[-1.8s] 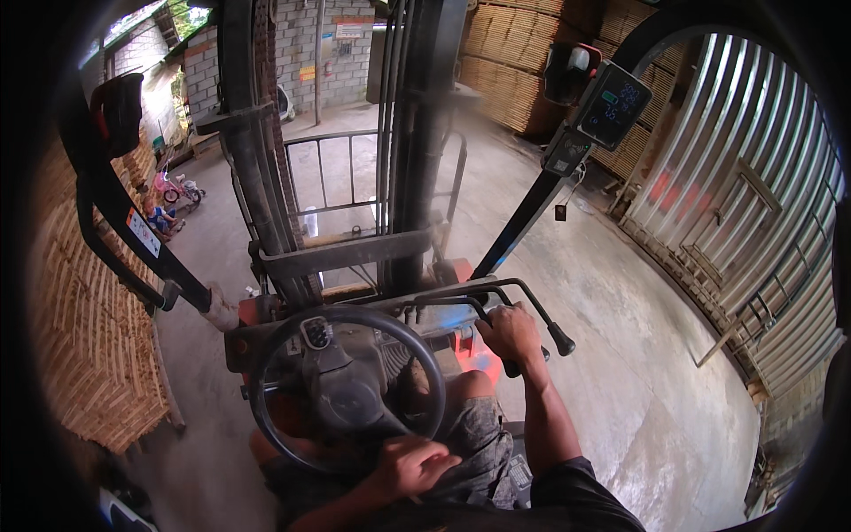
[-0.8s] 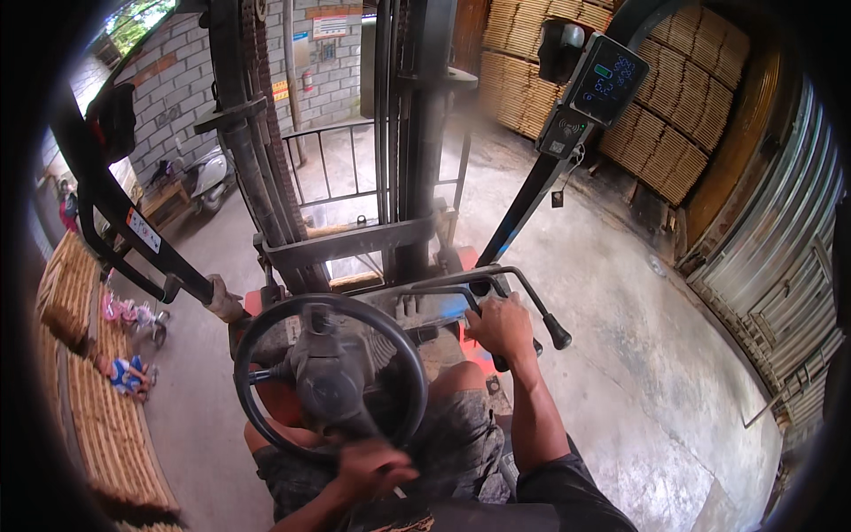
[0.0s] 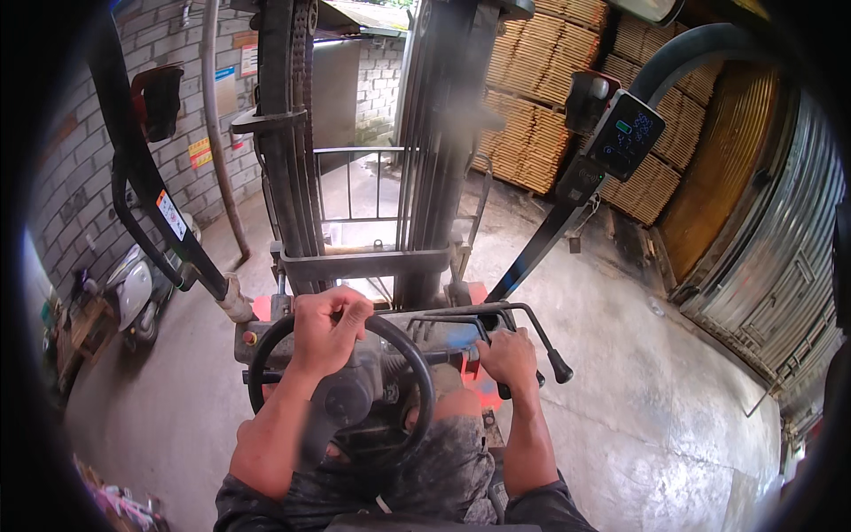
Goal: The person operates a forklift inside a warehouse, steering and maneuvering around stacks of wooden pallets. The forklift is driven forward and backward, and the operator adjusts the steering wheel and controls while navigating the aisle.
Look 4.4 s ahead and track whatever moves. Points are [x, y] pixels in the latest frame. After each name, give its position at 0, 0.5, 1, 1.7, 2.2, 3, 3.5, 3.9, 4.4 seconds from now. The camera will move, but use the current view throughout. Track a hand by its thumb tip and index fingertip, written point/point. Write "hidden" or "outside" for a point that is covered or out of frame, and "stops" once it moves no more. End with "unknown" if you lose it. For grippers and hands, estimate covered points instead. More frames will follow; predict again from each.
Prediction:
short black hydraulic lever: [497, 366] outside hidden hidden hidden hidden hidden hidden hidden
medium black hydraulic lever: [532, 366] outside hidden hidden hidden hidden hidden hidden hidden
right hand: [478, 342]/[494, 347] outside unknown

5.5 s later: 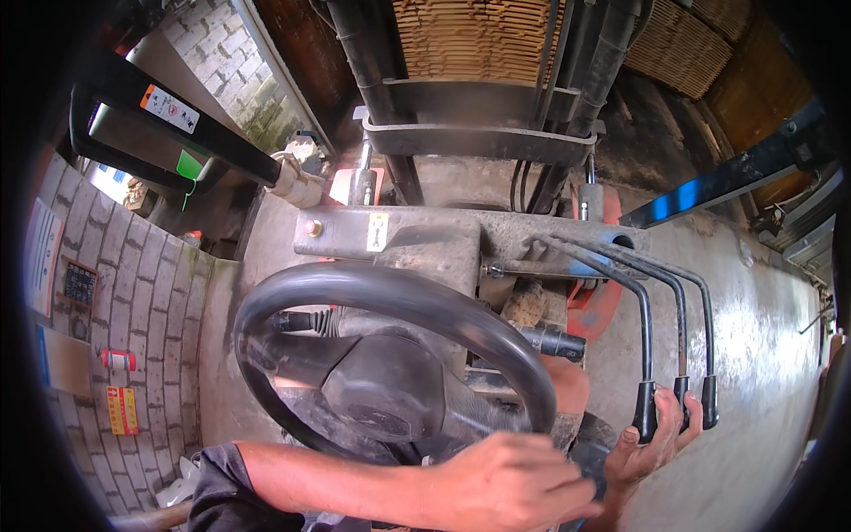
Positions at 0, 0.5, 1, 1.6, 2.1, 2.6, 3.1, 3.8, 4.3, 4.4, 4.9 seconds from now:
black steering wheel: [394, 376] [387, 383] [377, 393] [364, 405] [338, 405] [339, 454] [313, 426] [323, 423] [324, 448] [326, 449] [330, 453]
short black hydraulic lever: [646, 383] [638, 396] [623, 410] [656, 365] [576, 453] [567, 467] [599, 421] [596, 426] [591, 455] [592, 456] [587, 483]
medium black hydraulic lever: [682, 379] [672, 390] [656, 407] [661, 393] [634, 435] [616, 472] [624, 439] [624, 452] [619, 473] [621, 474] [618, 489]
red and black forklift: [432, 239] [429, 250] [408, 265] [396, 277] [407, 315] [434, 408] [424, 377] [435, 374] [373, 348] [369, 346] [358, 359]
left hand: [583, 508]/[537, 503] [246, 428]/[257, 433] [224, 429]/[243, 427] [521, 509]/[524, 499] outside/[403, 522] [157, 374]/[193, 396] [139, 364]/[161, 391] [335, 509]/[333, 509] outside outside outside
right hand: [633, 425]/[660, 396] [624, 435]/[655, 408] [609, 444]/[645, 424] [632, 414]/[673, 396] [552, 510]/[651, 437] [513, 508]/[588, 471] [561, 449]/[619, 438] [570, 459]/[616, 447] [568, 478]/[608, 479] [566, 479]/[609, 479] [553, 507]/[624, 487]

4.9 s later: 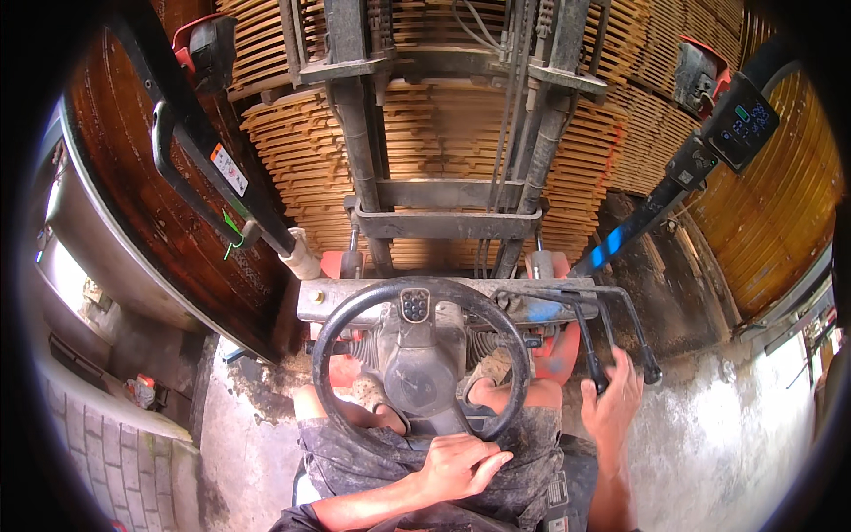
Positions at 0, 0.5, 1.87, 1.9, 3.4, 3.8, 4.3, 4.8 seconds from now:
black steering wheel: [420, 370] [424, 374] [438, 390] [437, 392] [468, 385] [476, 384] [474, 397] [482, 406]
short black hydraulic lever: [594, 362] [597, 362] [602, 378] [602, 379] [625, 370] [625, 370] [625, 370] [643, 375]
medium black hydraulic lever: [614, 348] [610, 365] [630, 365] [630, 366] [641, 370] [641, 370] [641, 370] [662, 365]
long black hydraulic lever: [646, 351] [646, 351] [646, 351] [646, 351] [646, 372] [651, 381] [664, 355] [708, 378]
red and black forklift: [436, 293] [445, 302] [401, 318] [401, 319] [436, 320] [442, 321] [433, 333] [433, 342]
left hand: [508, 456]/[497, 453] [513, 454]/[501, 452] [368, 404]/[330, 369] [370, 405]/[328, 372] [615, 376]/[589, 366] [503, 482]/[491, 470] [428, 384]/[422, 386] [432, 404]/[423, 401]
right hand: [580, 379]/[619, 349] [582, 402]/[620, 375] [601, 395]/[613, 388] [601, 394]/[613, 387] [642, 382]/[643, 394] [646, 388]/[646, 401] [669, 347]/[672, 351] [638, 387]/[655, 361]

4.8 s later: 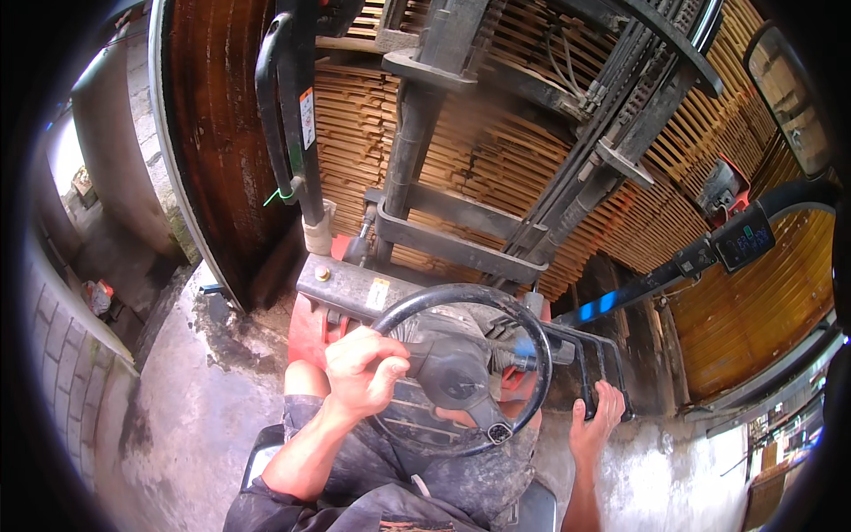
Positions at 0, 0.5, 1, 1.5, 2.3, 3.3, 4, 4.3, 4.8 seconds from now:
black steering wheel: [456, 371] [469, 373] [485, 375] [484, 375] [516, 352] [583, 238] [608, 238] [628, 216] [606, 219]
short black hydraulic lever: [588, 394] [600, 390] [611, 394] [615, 388] [645, 388] [683, 349] [682, 335] [682, 329] [681, 319]
medium black hydraulic lever: [608, 388] [628, 357] [637, 358] [637, 377] [664, 372] [695, 331] [695, 316] [695, 311] [695, 301]
red and black forklift: [419, 306] [428, 308] [433, 310] [417, 308] [417, 308] [429, 289] [446, 300] [450, 290] [446, 261]
left hand: [413, 358]/[404, 354] [416, 364]/[409, 366] [427, 366]/[424, 368] [436, 367]/[430, 367] [467, 394]/[455, 397] [611, 295]/[586, 309] [709, 260]/[668, 300] [704, 270]/[662, 310] [659, 285]/[633, 303]
right hand: [582, 402]/[602, 384] [622, 369]/[633, 346] [627, 376]/[641, 354] [614, 399]/[623, 394] [643, 393]/[646, 392] [682, 346]/[686, 350] [708, 331]/[706, 334] [701, 348]/[701, 347] [680, 325]/[685, 328]

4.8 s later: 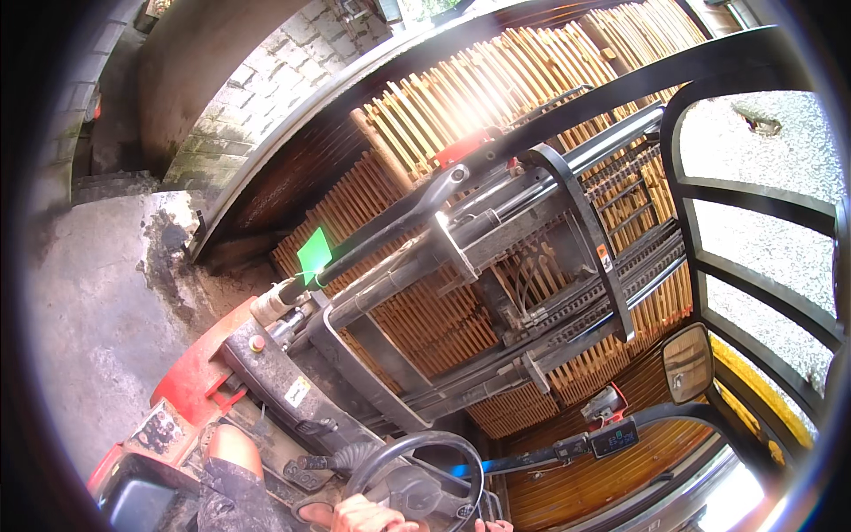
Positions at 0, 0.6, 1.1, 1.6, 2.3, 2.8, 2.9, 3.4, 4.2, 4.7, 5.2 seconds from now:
black steering wheel: [412, 492] [424, 485] [462, 471] [431, 446] [445, 460] [465, 461] [466, 461] [550, 437] [617, 381] [561, 331] [568, 319]
long black hydraulic lever: outside outside outside [486, 521] [548, 467] [557, 458] [560, 456] [598, 435] [642, 389] [633, 358] [624, 331]
red and black forklift: [332, 426] [348, 423] [376, 413] [371, 416] [390, 405] [415, 407] [418, 408] [477, 397] [546, 352] [508, 316] [515, 292]
left hand: [416, 530]/[400, 529] outside [486, 429]/[474, 431] [528, 393]/[504, 392] outside/[475, 530] [498, 530]/[484, 529] [513, 527]/[497, 526] [595, 394]/[582, 399] [634, 336]/[624, 339] [613, 301]/[600, 302] [616, 328]/[609, 326]
right hand: [477, 521]/[482, 524] [479, 528]/[493, 520] [490, 522]/[509, 510] [475, 461]/[492, 449] [511, 481]/[526, 472] [518, 471]/[532, 462] [520, 470]/[535, 460] [552, 454]/[565, 444] [595, 418]/[603, 408] [586, 363]/[595, 357] [584, 365]/[592, 357]

